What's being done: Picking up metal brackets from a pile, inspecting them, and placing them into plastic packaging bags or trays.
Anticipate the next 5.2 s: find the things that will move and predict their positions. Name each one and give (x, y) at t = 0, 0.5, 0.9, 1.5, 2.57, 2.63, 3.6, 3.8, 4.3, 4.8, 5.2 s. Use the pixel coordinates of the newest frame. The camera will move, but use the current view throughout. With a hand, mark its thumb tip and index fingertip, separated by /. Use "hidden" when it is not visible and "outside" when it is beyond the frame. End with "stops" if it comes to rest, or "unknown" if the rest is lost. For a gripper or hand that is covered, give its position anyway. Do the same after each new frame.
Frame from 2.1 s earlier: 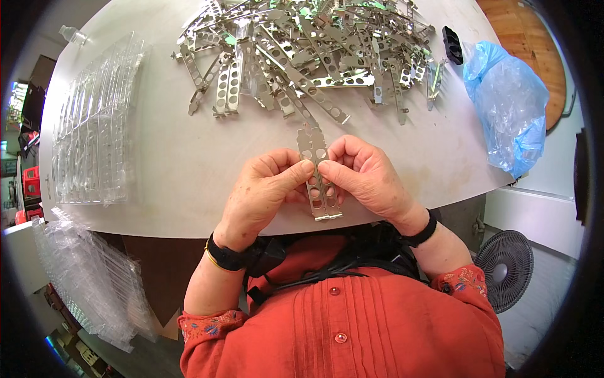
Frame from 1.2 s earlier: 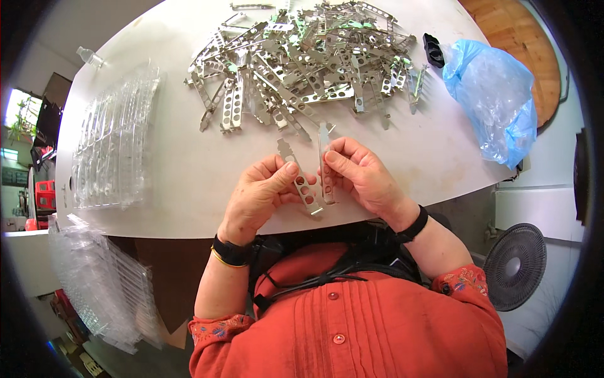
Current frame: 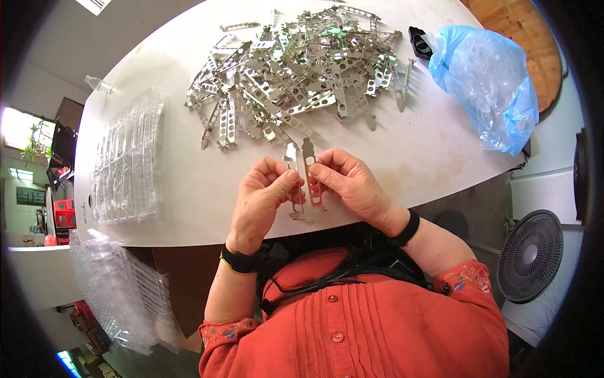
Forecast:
left hand: (289, 170)/(290, 173) (297, 170)/(297, 166) (290, 171)/(293, 168) (290, 170)/(295, 173) (289, 180)/(297, 183) (291, 182)/(300, 185) (300, 187)/(304, 182) (298, 193)/(294, 179) (280, 196)/(277, 184) (276, 192)/(282, 186) (276, 194)/(285, 187)
right hand: (316, 169)/(312, 170) (311, 171)/(311, 171) (307, 173)/(310, 174) (306, 175)/(307, 179) (321, 166)/(312, 164) (322, 167)/(311, 165) (316, 172)/(315, 173) (323, 165)/(321, 168) (333, 158)/(327, 161) (327, 165)/(326, 170) (328, 165)/(327, 171)

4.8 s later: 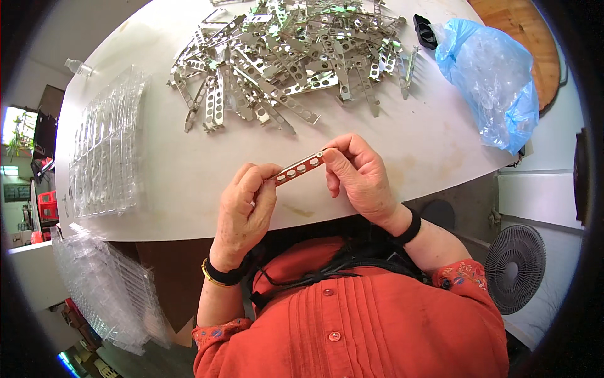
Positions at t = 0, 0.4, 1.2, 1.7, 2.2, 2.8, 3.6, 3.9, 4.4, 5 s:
pair of perforated metal brackets: (301, 168) (303, 169) (298, 181) (300, 185) (304, 193) (316, 163) (322, 160) (319, 160) (313, 155) (313, 164)
clear plastic sleeve: hidden hidden hidden hidden hidden hidden hidden (486, 112) (452, 146) (355, 220)
left hand: (270, 181)/(276, 174) (270, 182)/(279, 175) (279, 186)/(289, 182) (289, 187)/(288, 187) (302, 196)/(301, 204) (312, 169)/(312, 180) (320, 164)/(317, 177) (315, 163)/(315, 177) (310, 159)/(314, 174) (311, 168)/(321, 176)
right hand: (329, 153)/(326, 157) (330, 152)/(328, 158) (317, 166)/(319, 162) (314, 172)/(316, 168) (313, 190)/(316, 184) (434, 96)/(433, 89) (503, 78)/(504, 79) (509, 66)/(508, 69) (503, 62)/(499, 65) (413, 115)/(416, 102)

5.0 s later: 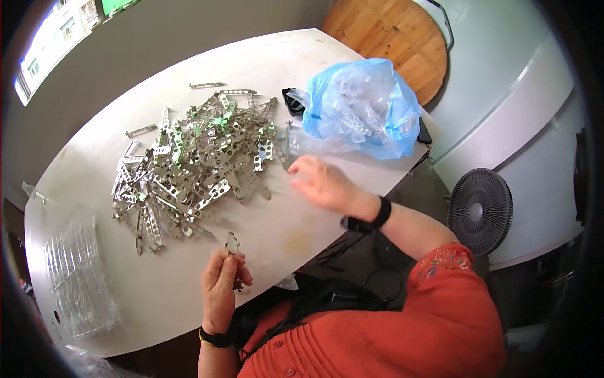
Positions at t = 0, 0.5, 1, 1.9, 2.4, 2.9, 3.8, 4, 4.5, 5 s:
pair of perforated metal brackets: (232, 255) (236, 258) (236, 256) (230, 258) (212, 263) (212, 270) (201, 270) (205, 270) (199, 283) (191, 295)
clear plastic sleeve: (281, 282) (281, 282) (281, 282) (281, 282) (281, 282) (248, 261) (234, 255) (234, 259) (232, 266) (220, 269)
clear plastic sleeve: (319, 142) (318, 144) (347, 110) hidden hidden hidden hidden hidden hidden hidden
left hand: (231, 258)/(242, 262) (234, 262)/(244, 269) (232, 262)/(244, 267) (229, 263)/(240, 269) (212, 266)/(226, 265) (207, 274)/(221, 275) (199, 270)/(211, 273) (202, 271)/(214, 275) (196, 286)/(208, 290) (187, 300)/(199, 294)
right hand: (296, 184)/(295, 172) (329, 160)/(331, 160) (355, 96)/(356, 98) (313, 153)/(305, 151) (259, 267)/(255, 270) (265, 253)/(264, 257) (279, 256)/(257, 235) (274, 250)/(265, 243) (270, 225)/(268, 225) (265, 221)/(267, 223)

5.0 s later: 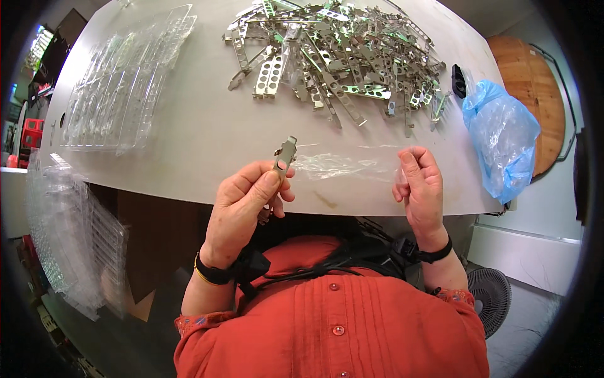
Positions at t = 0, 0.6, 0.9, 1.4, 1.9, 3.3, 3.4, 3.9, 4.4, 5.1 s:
pair of perforated metal brackets: (279, 170) (291, 165) (292, 167) (296, 175) (293, 174) (311, 182) (314, 184) (310, 187) (306, 188) (316, 197)
clear plastic sleeve: (342, 165) (353, 168) (350, 171) (358, 169) (365, 164) (367, 156) (366, 157) (372, 147) stops
left hand: (272, 172)/(289, 174) (285, 167)/(296, 179) (289, 169)/(299, 179) (291, 176)/(300, 186) (289, 176)/(295, 189) (309, 181)/(307, 198) (312, 183)/(309, 201) (309, 185)/(307, 203) (305, 188)/(303, 205) (314, 198)/(311, 214)
right hand: (407, 155)/(403, 157) (418, 156)/(408, 156) (402, 167)/(393, 170) (408, 157)/(397, 166) (415, 152)/(410, 156) (379, 173)/(380, 167) (378, 177)/(378, 171) (361, 189)/(366, 173) (344, 182)/(349, 162) (356, 179)/(352, 172)

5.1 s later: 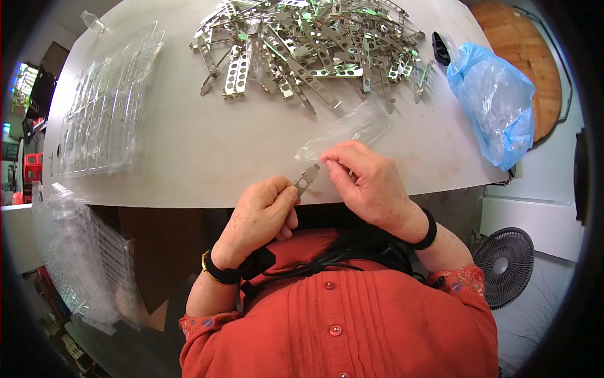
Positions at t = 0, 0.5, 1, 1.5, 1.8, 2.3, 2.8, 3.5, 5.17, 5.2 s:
pair of perforated metal brackets: (298, 188) (304, 193) (299, 187) (307, 181) (306, 180) (305, 180) (309, 176) (310, 174) (308, 185) (308, 185)
clear plastic sleeve: (346, 131) (353, 130) (348, 133) (348, 134) (352, 132) (350, 132) (340, 152) (329, 151) (318, 172) (318, 172)
left hand: (296, 189)/(297, 206) (301, 195)/(301, 212) (297, 188)/(297, 203) (302, 184)/(295, 183) (300, 182)/(289, 168) (298, 186)/(287, 158) (302, 189)/(296, 147) (302, 184)/(297, 186) (309, 222)/(319, 183) (312, 224)/(320, 185)
right hand: (337, 164)/(331, 157) (336, 167)/(339, 161) (330, 173)/(334, 167) (328, 178)/(328, 171) (333, 173)/(334, 166) (331, 177)/(329, 170) (320, 206)/(312, 199) (324, 190)/(316, 179) (317, 220)/(318, 214) (317, 221)/(318, 215)

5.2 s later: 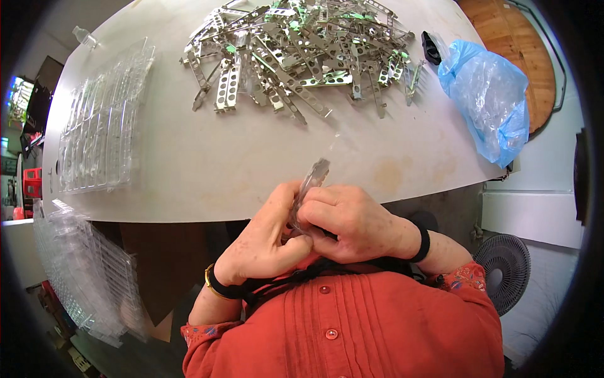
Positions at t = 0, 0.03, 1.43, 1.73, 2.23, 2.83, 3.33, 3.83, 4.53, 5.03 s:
pair of perforated metal brackets: (302, 196) (302, 196) (303, 194) (306, 193) (307, 193) (320, 200) (335, 171) (327, 178) (325, 185) (323, 181)
clear plastic sleeve: (311, 183) (310, 183) (303, 200) (305, 198) (307, 197) (320, 201) (324, 179) (320, 187) (316, 193) (316, 186)
left hand: (305, 232)/(312, 193) (307, 234)/(314, 195) (297, 200)/(303, 206) (296, 200)/(301, 208) (298, 202)/(302, 206) (309, 205)/(309, 207) (279, 183)/(290, 171) (306, 212)/(315, 187) (277, 184)/(289, 187) (292, 201)/(280, 193)
right hand: (312, 230)/(312, 224) (312, 231)/(312, 225) (339, 185)/(350, 178) (332, 195)/(341, 194) (333, 195)/(330, 190) (338, 190)/(334, 186) (371, 152)/(365, 156) (360, 159)/(354, 164) (358, 165)/(351, 168) (355, 166)/(352, 163)

